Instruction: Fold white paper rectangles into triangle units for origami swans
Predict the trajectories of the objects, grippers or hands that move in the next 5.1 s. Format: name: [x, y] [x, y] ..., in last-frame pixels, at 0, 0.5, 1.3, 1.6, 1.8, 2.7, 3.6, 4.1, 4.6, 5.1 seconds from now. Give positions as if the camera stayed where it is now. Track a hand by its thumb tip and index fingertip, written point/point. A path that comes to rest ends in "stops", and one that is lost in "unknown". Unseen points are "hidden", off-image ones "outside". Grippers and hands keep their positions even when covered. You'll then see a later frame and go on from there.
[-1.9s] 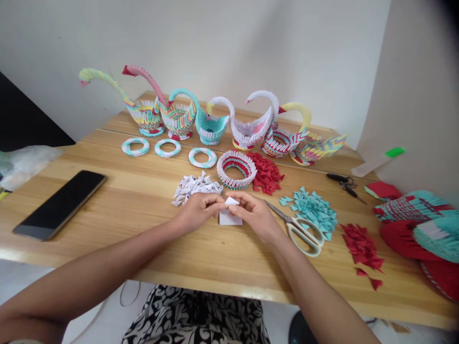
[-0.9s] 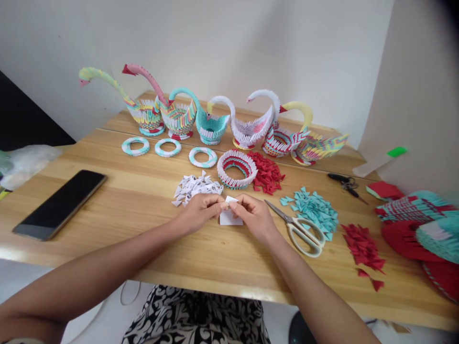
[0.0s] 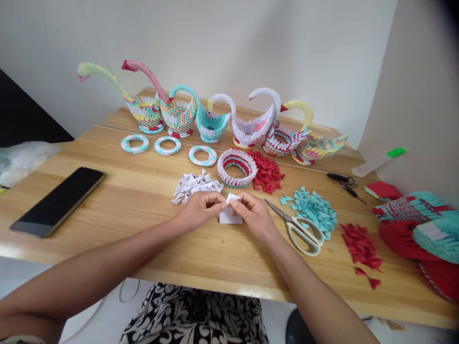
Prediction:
left hand: [228, 205]/[225, 212] [228, 206]/[223, 213] [228, 209]/[220, 219] [227, 206]/[222, 218] [226, 206]/[225, 212] [228, 203]/[224, 196] [224, 201]/[226, 196] [224, 201]/[228, 198] stops
right hand: [231, 201]/[233, 208] [235, 196]/[234, 209] [231, 199]/[235, 212] [231, 199]/[236, 213] [238, 194]/[232, 204] [231, 203]/[227, 194] stops

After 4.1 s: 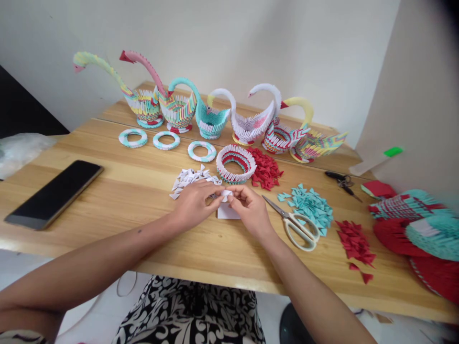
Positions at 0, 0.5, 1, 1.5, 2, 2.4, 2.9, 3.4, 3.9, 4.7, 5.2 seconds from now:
left hand: [223, 196]/[227, 194] [223, 196]/[228, 195] [225, 196]/[227, 196] [225, 198]/[226, 197] [224, 195]/[228, 195] [225, 195]/[227, 192] [224, 195]/[223, 199] [222, 196]/[223, 200] [222, 198]/[224, 201] [221, 199]/[231, 189] [219, 199]/[234, 188]

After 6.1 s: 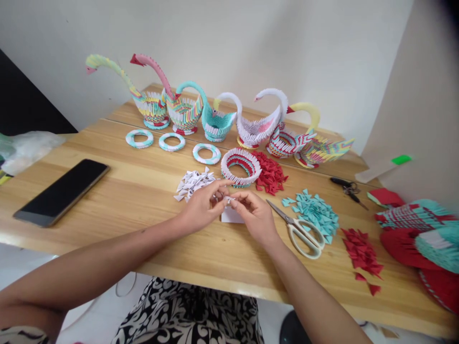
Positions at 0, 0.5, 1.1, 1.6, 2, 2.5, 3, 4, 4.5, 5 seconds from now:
left hand: [227, 200]/[234, 184] [228, 202]/[238, 186] [231, 203]/[239, 198] [226, 198]/[222, 207] [227, 198]/[226, 206] [226, 198]/[225, 206] [225, 200]/[225, 207] [228, 202]/[227, 203] [228, 202]/[228, 202] [226, 204]/[224, 208]
right hand: [232, 201]/[230, 199] [235, 200]/[233, 196] [236, 201]/[235, 184] [230, 203]/[226, 194] [234, 198]/[233, 200] [233, 199]/[231, 201] [233, 200]/[229, 201] [234, 201]/[232, 199] [236, 200]/[234, 200] [233, 203]/[230, 203]

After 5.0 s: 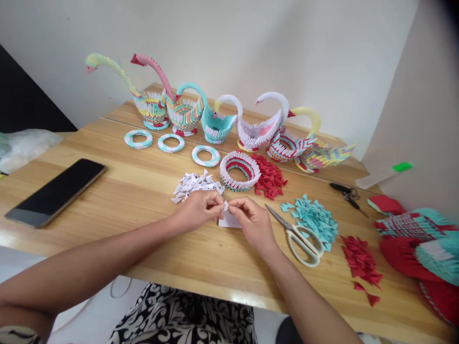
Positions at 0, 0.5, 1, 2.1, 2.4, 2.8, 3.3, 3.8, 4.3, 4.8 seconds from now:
left hand: [223, 208]/[221, 213] [227, 210]/[223, 209] [223, 206]/[221, 211] [227, 207]/[224, 210] [227, 207]/[225, 211] [227, 205]/[225, 210] [228, 199]/[224, 209] [229, 208]/[228, 206] stops

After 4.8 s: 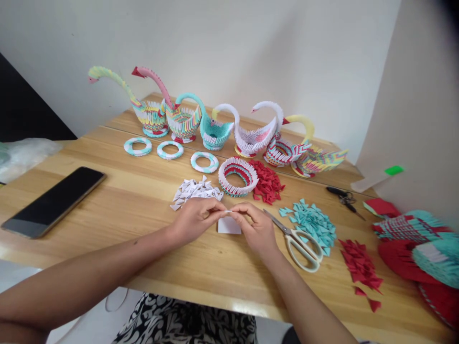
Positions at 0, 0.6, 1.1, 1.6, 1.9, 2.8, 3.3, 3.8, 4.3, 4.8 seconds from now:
small folded white paper piece: [229, 212] [232, 215] [230, 214] [230, 212] [231, 210] [228, 210] [225, 212] [221, 204] [221, 207] [222, 208]
cream-handled scissors: [295, 239] [295, 239] [295, 239] [295, 239] [295, 239] [295, 239] [295, 239] [294, 240] [290, 235] [261, 252]
left hand: [227, 213]/[227, 215] [229, 217]/[229, 217] [228, 215]/[229, 217] [227, 211]/[227, 215] [228, 212]/[230, 212] [228, 207]/[225, 215] [227, 209]/[232, 213] [218, 198]/[226, 200] [220, 200]/[225, 205] [222, 200]/[228, 205]
right hand: [232, 212]/[229, 213] [234, 214]/[230, 212] [233, 214]/[230, 212] [233, 214]/[229, 212] [233, 213]/[230, 212] [234, 212]/[231, 214] [229, 217]/[226, 223] [302, 235]/[294, 229] [294, 240]/[289, 229] [267, 263]/[260, 246]

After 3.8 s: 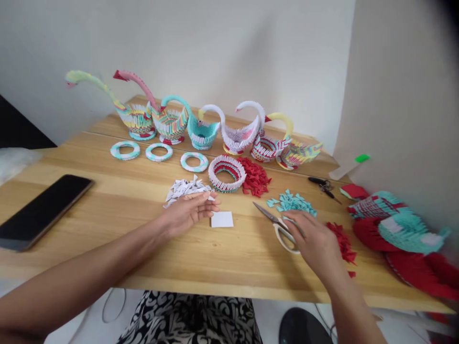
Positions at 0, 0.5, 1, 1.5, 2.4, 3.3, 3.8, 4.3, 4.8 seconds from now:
cream-handled scissors: [280, 226] [278, 223] [251, 241] [245, 241] [243, 236] [241, 243] [237, 238] [232, 238] [237, 239]
right hand: [286, 220]/[280, 216] [281, 227]/[276, 217] [257, 248]/[250, 234] [250, 248]/[243, 233] [251, 246]/[245, 231] [246, 247]/[238, 235] [242, 246]/[235, 231] [237, 241]/[229, 228] [244, 245]/[236, 232]

